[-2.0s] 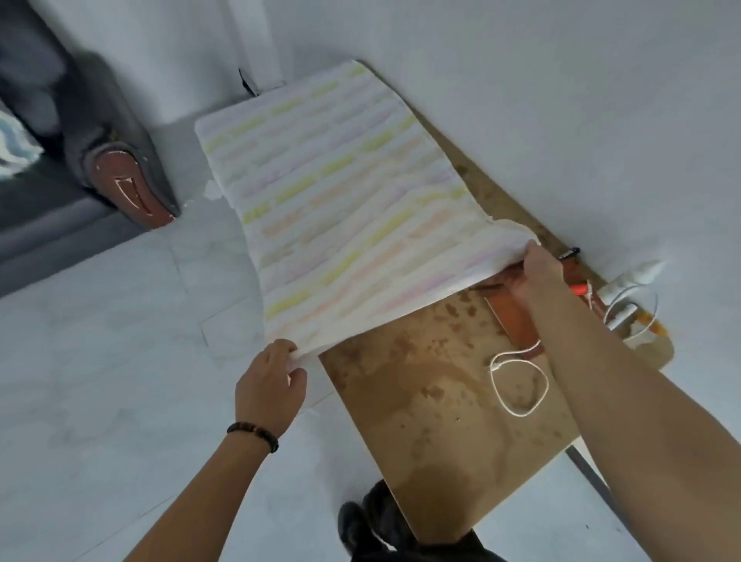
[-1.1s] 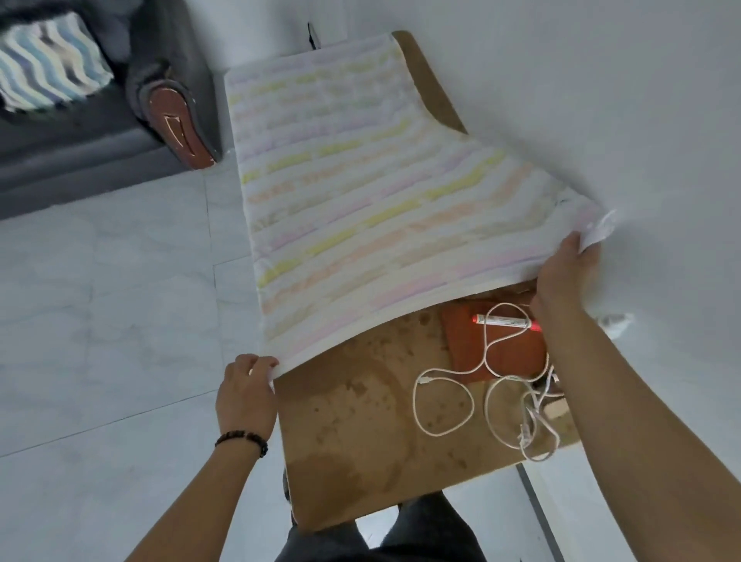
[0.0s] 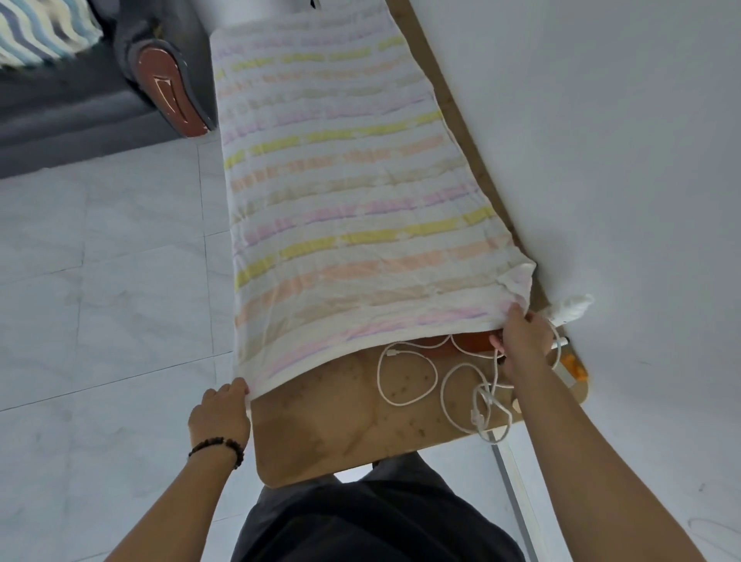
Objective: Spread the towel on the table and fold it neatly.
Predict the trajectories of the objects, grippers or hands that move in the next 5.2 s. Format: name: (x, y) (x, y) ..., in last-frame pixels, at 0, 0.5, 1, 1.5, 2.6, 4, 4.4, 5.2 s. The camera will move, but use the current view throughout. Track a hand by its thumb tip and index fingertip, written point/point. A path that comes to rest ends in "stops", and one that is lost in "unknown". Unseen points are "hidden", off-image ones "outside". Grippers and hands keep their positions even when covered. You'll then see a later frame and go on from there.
white towel with pastel stripes: (353, 197) (340, 188) (337, 185) (272, 157) (283, 82) (318, 113) (327, 113) (331, 104)
left hand: (227, 406)/(241, 391) (203, 378)/(213, 370) (214, 381)/(209, 391) (153, 259)/(163, 267) (161, 88)/(165, 100) (373, 36)/(375, 39) (395, 44)/(392, 49) (379, 99)/(396, 78)
right hand: (519, 300)/(515, 309) (508, 255)/(502, 267) (516, 266)/(496, 269) (462, 178)/(452, 171) (388, 20)/(387, 23) (395, 66)/(404, 65) (439, 136)/(445, 148) (456, 129)/(461, 155)

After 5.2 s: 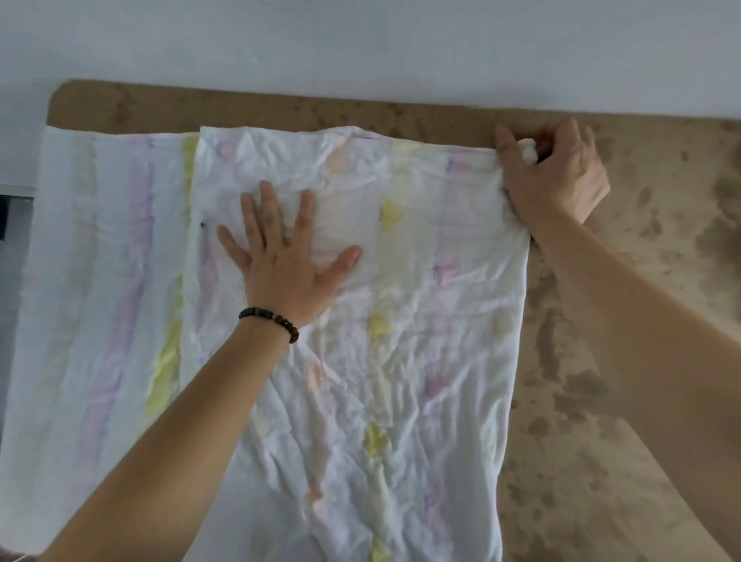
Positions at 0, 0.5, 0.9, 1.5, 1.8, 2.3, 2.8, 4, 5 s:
white towel with pastel stripes: (313, 342) (317, 343) (312, 372) (278, 407) (250, 444) (266, 446) (238, 556) (249, 469) (176, 412)
left hand: (350, 244)/(303, 189) (356, 245)/(303, 191) (327, 435)/(282, 383) (284, 474)/(235, 425) (264, 482)/(228, 428) (233, 497)/(223, 451) outside (173, 500)/(146, 457) outside
right hand: (511, 125)/(538, 141) (559, 116)/(557, 137) (427, 421)/(441, 367) (401, 491)/(428, 420) (400, 540)/(446, 496) outside outside (339, 538)/(370, 486) (64, 396)/(85, 337)

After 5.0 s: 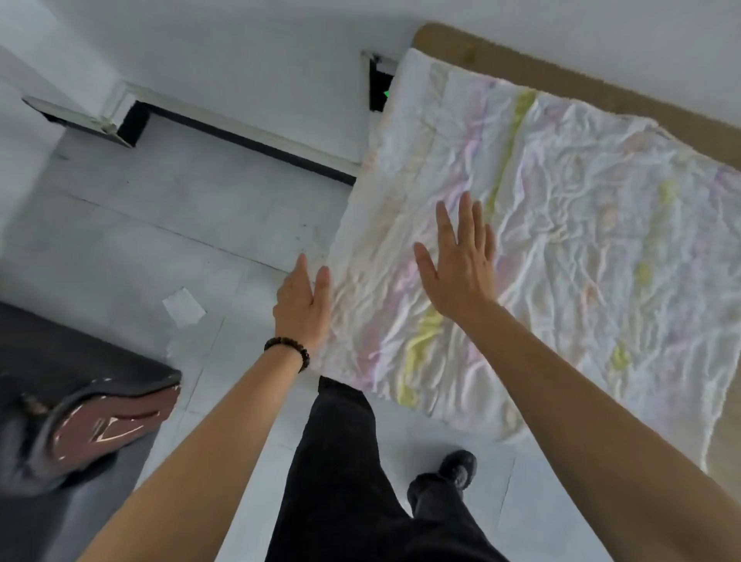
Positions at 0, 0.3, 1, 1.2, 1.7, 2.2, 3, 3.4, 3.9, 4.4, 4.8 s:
white towel with pastel stripes: (544, 267) (460, 231) (448, 227) (452, 202) (579, 257) (627, 319) (606, 309) (620, 316) (598, 311) (579, 301) (600, 311)
left hand: (326, 270)/(308, 256) (314, 251)/(313, 255) (263, 227)/(264, 227) (263, 213)/(266, 207) (283, 312)/(277, 309) (578, 434)/(573, 443) (594, 259)/(593, 255) (717, 276)/(710, 269) (727, 273)/(732, 275) (740, 291)/outside (579, 200)/(582, 180)
right hand: (421, 243)/(444, 204) (357, 194)/(374, 157) (354, 191)/(372, 147) (309, 182)/(264, 151) (419, 183)/(435, 169) (634, 259)/(611, 234) (584, 395)/(604, 418) (720, 426)/(703, 437) (726, 418)/(706, 426) (719, 423)/(722, 418) (634, 275)/(652, 251)

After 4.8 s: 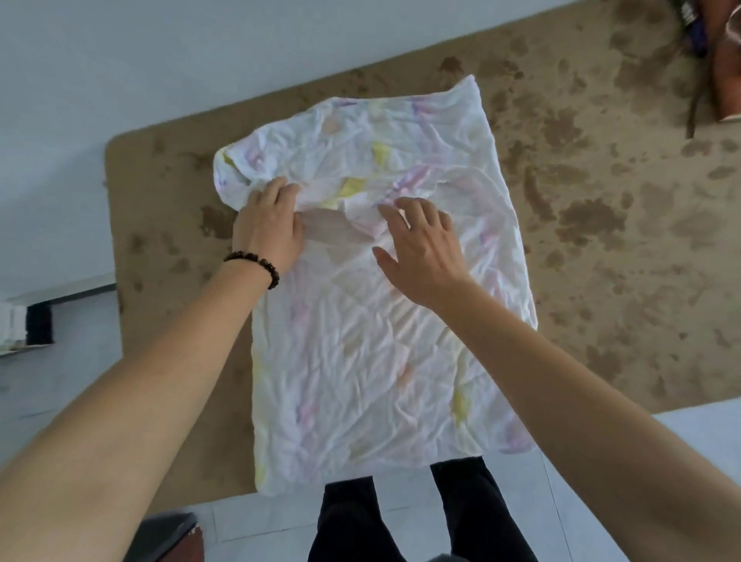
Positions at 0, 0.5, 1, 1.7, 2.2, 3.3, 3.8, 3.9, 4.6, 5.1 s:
white towel with pastel stripes: (382, 295) (383, 287) (381, 270) (373, 264) (375, 273) (383, 279) (381, 276) (379, 276) (383, 370) (395, 411)
left hand: (296, 214)/(293, 194) (283, 128)/(274, 148) (319, 146)/(300, 125) (316, 155)/(275, 124) (315, 154)/(275, 125) (317, 167)/(278, 138) (366, 356)/(326, 318) (367, 353)/(325, 315) (351, 414)/(347, 393) (343, 469)/(322, 456)
right hand: (381, 250)/(388, 216) (455, 101)/(455, 127) (455, 101)/(471, 79) (451, 129)/(467, 104) (537, 152)/(541, 151) (480, 164)/(487, 162) (491, 207)/(494, 179) (449, 288)/(457, 249) (512, 457)/(567, 443) (529, 462)/(532, 475)

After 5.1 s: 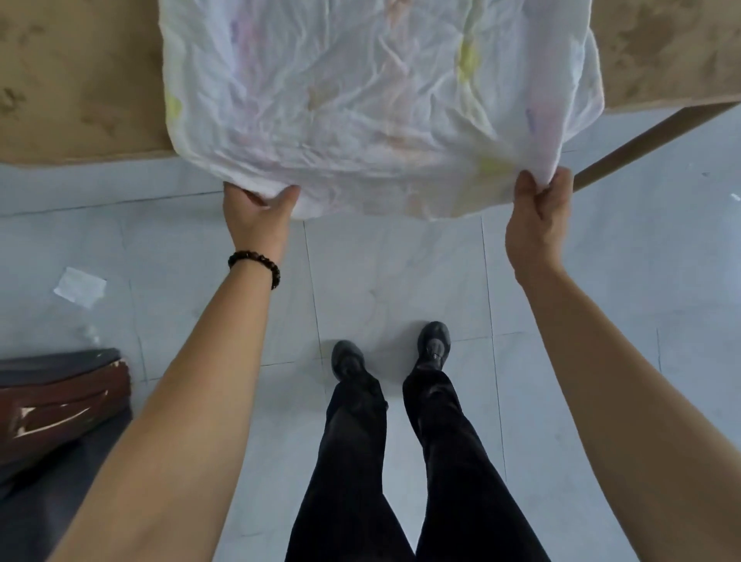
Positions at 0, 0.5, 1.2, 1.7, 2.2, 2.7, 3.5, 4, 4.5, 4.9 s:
white towel with pastel stripes: (376, 93) (380, 105) (404, 127) outside outside outside outside outside outside outside
left hand: (297, 189)/(270, 175) (317, 199)/(299, 189) (312, 379)/(310, 352) (88, 422)/(108, 390) outside outside outside (189, 112)/(265, 42) outside outside
right hand: (527, 183)/(531, 190) (451, 186)/(489, 143) (544, 321)/(522, 323) outside/(713, 312) outside outside outside (577, 52)/outside outside outside

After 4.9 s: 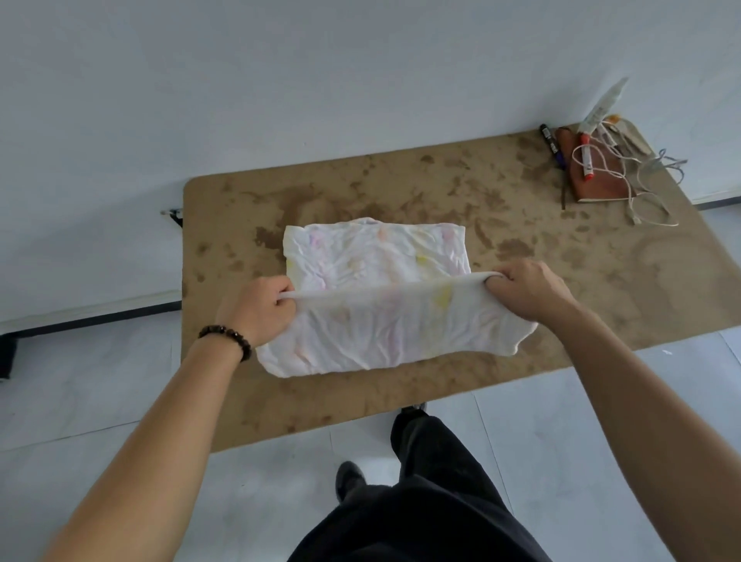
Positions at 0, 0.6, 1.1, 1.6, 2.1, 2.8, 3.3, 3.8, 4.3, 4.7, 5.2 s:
white towel with pastel stripes: (388, 301) (383, 250) (380, 263) (380, 258) (385, 253) (313, 262) (314, 263) (317, 258) (321, 263) (287, 282) outside
left hand: (282, 301)/(285, 311) (337, 230)/(323, 210) (341, 254)/(322, 231) (472, 305)/(458, 280) (463, 283)/(464, 261) (265, 322)/(269, 323) (312, 237)/(295, 217) (293, 233)/(261, 221) (296, 250)/(291, 267) (224, 284)/(223, 309) outside
right hand: (497, 277)/(507, 295) (419, 217)/(427, 191) (400, 252)/(414, 224) (472, 217)/(489, 215) (440, 215)/(453, 231) (267, 238)/(276, 224) (327, 261)/(340, 230) (328, 255)/(362, 222) (343, 251)/(356, 243) (326, 260)/(337, 240) (94, 483)/(103, 434)

